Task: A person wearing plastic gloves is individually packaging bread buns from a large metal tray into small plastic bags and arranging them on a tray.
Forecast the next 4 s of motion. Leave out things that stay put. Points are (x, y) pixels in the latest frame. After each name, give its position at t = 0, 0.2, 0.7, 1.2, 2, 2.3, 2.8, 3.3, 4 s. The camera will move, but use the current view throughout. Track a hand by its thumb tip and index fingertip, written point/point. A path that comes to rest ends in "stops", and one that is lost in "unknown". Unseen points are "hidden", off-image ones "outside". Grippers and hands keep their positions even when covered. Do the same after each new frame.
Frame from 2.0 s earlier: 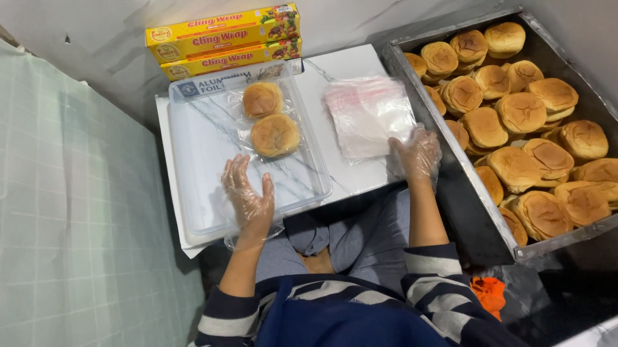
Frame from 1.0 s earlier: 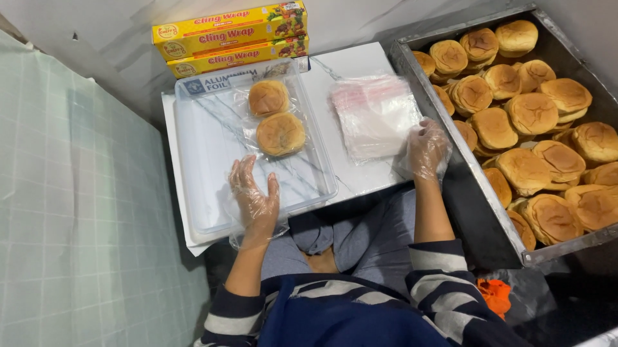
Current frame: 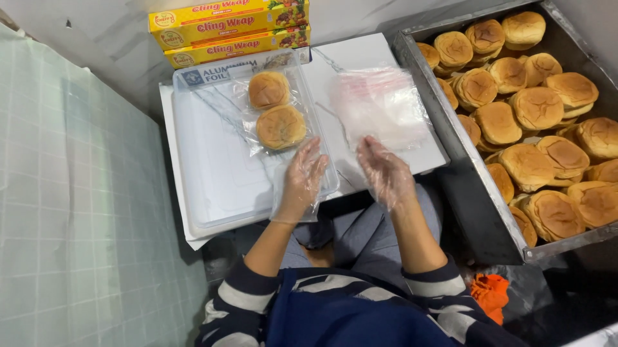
small clear plastic bag: (372, 120) (320, 156) (316, 162) (320, 154) (308, 157) (304, 161) (303, 170) (294, 165) (269, 155)
left hand: (324, 159)/(313, 139) (311, 142)/(301, 122) (292, 142)/(304, 132) (293, 136)/(300, 120) (282, 132)/(295, 124) (293, 137)/(312, 127) (291, 137)/(303, 113) (261, 132)/(275, 128) (234, 141)/(241, 135)
right hand: (378, 153)/(371, 138) (352, 172)/(345, 156) (359, 129)/(359, 119) (355, 128)/(361, 118) (383, 118)/(350, 115) (363, 142)/(335, 130) (361, 128)/(318, 142) (393, 115)/(355, 115) (487, 99)/(496, 90)

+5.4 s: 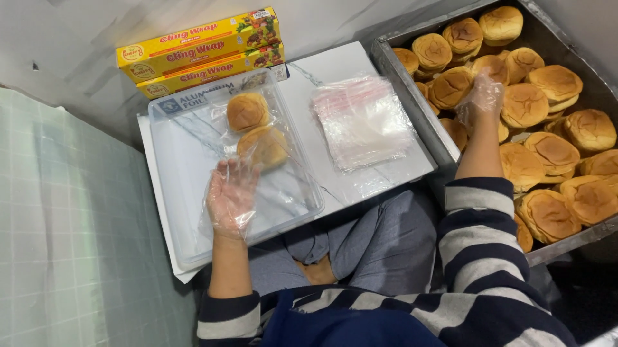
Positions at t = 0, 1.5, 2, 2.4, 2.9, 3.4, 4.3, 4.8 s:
round bread bun: (452, 87) (469, 78) (357, 110) (305, 146) (286, 169) (263, 176) (272, 179) (270, 176)
small clear plastic bag: (251, 178) (250, 182) (256, 180) (270, 182) (272, 189) (267, 183) (272, 178) (268, 166)
left hand: (214, 171)/(221, 164) (211, 173)/(219, 166) (212, 167)/(223, 157) (225, 166)/(239, 151) (233, 160)/(252, 145) (240, 166)/(245, 161) (249, 151)/(245, 150) (230, 157)/(233, 157)
right hand: (479, 91)/(472, 88) (483, 68)/(480, 70) (369, 90)/(366, 83) (320, 130)/(317, 125) (308, 158)/(305, 145) (330, 131)/(311, 140) (305, 150)/(305, 152) (307, 150)/(309, 147)

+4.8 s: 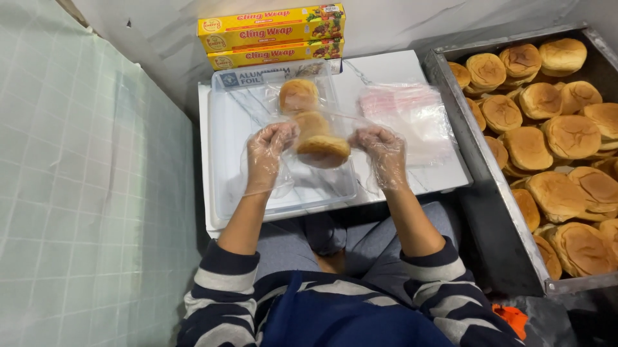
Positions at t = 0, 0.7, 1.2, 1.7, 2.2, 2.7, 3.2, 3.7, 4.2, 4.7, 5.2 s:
round bread bun: (323, 150) (318, 151) (308, 157) (317, 170) (316, 174) (315, 174) (325, 180) stops
small clear plastic bag: (322, 142) (318, 141) (306, 153) (314, 170) (313, 174) (313, 174) (325, 180) stops
left hand: (288, 127)/(291, 128) (283, 132)/(290, 137) (265, 141)/(256, 132) (275, 154)/(277, 158) (280, 163)/(280, 160) (292, 178)/(289, 172) (294, 178)/(275, 156) (291, 176)/(277, 159) (297, 176)/(286, 163) (297, 177)/(288, 165) (313, 164)/(304, 146)
right hand: (358, 135)/(360, 132) (357, 139)/(357, 130) (339, 138)/(338, 137) (340, 146)/(340, 147) (336, 139)/(339, 139) (329, 159)/(326, 156) (367, 138)/(369, 124) (420, 141)/(444, 136) (418, 142)/(445, 131) (450, 132)/(455, 128) (419, 148)/(426, 134)

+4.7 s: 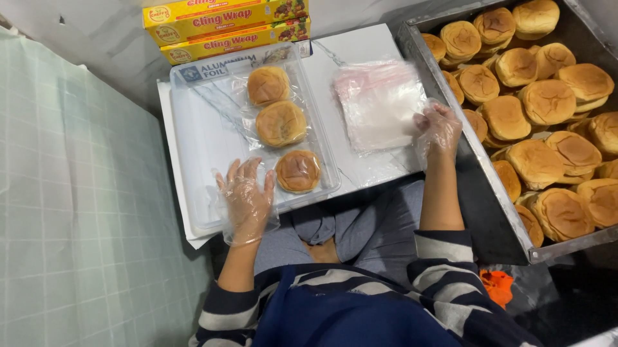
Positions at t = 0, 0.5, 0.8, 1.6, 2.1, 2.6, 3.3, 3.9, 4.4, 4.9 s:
large round bread bun: (547, 102) (547, 102) (547, 102) (547, 102) (547, 102) (547, 102) (547, 102) (547, 102) (547, 102) (559, 98)
small clear plastic bag: (383, 109) (378, 100) (347, 127) (322, 147) (317, 155) (308, 160) (304, 148) (299, 147) stops
left hand: (274, 174)/(263, 161) (288, 159)/(276, 140) (332, 151)/(298, 117) (304, 143)/(310, 130) (305, 140)/(313, 127) (313, 136)/(322, 130) (289, 118)/(307, 97) (284, 107)/(299, 101) (281, 106)/(289, 106) (279, 106)/(287, 107)
right hand: (428, 109)/(433, 104) (398, 130)/(404, 114) (361, 150)/(368, 123) (363, 130)/(365, 120) (359, 138)/(358, 129) (368, 132)/(357, 122) (370, 140)/(351, 117) (382, 142)/(362, 89) (478, 67)/(479, 43) (575, 114)/(580, 109)

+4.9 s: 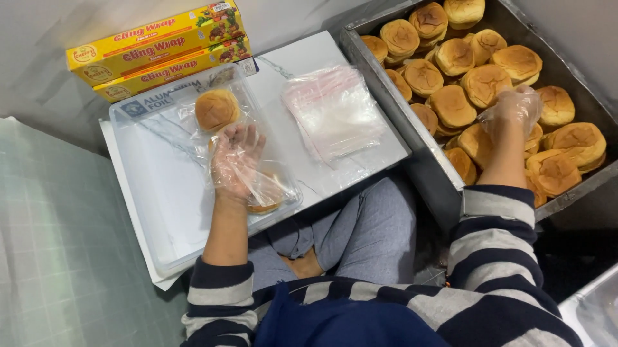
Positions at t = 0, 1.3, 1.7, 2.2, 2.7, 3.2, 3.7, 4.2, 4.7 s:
large round bread bun: (488, 86) (433, 76) (336, 123) (304, 128) (285, 148) (268, 156) (245, 141) (247, 163) (230, 170)
small clear plastic bag: (250, 169) (248, 172) (251, 174) (254, 171) (257, 176) (261, 171) (251, 157) (252, 166) (236, 159)
left hand: (222, 133)/(230, 133) (215, 138)/(225, 131) (213, 138)/(227, 130) (218, 135)/(234, 124) (238, 147)/(252, 132) (239, 148)/(256, 147) (231, 148)/(233, 143) (224, 149)/(228, 148) (196, 154)/(204, 151)
right hand: (504, 99)/(507, 94) (448, 68)/(443, 58) (349, 103)/(344, 95) (326, 109)/(320, 101) (312, 129)/(306, 114) (318, 106)/(303, 124) (283, 137)/(283, 131) (270, 133)/(278, 133) (264, 144)/(271, 134)

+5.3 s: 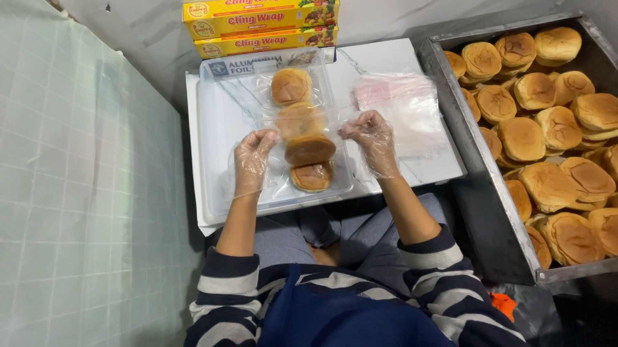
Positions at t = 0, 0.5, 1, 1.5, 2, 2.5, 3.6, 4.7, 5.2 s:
large round bread bun: (310, 150) (312, 150) (308, 153) (308, 146) (306, 169) (307, 169) stops
small clear plastic bag: (309, 138) (308, 137) (305, 138) (307, 143) (304, 168) (304, 169) (312, 170) stops
left hand: (273, 133)/(275, 133) (268, 140)/(259, 142) (274, 145)/(276, 137) (265, 137)/(270, 140) (273, 154)/(273, 159) (270, 152)/(268, 154) (270, 148)/(268, 154) (369, 133)/(365, 131) (366, 133)/(364, 129)
right hand: (342, 129)/(355, 125) (345, 130)/(336, 125) (340, 134)/(334, 128) (340, 127)/(339, 129) (331, 143)/(332, 142) (334, 137)/(335, 140) (350, 126)/(365, 104) (438, 130)/(456, 102) (454, 126)/(453, 118)

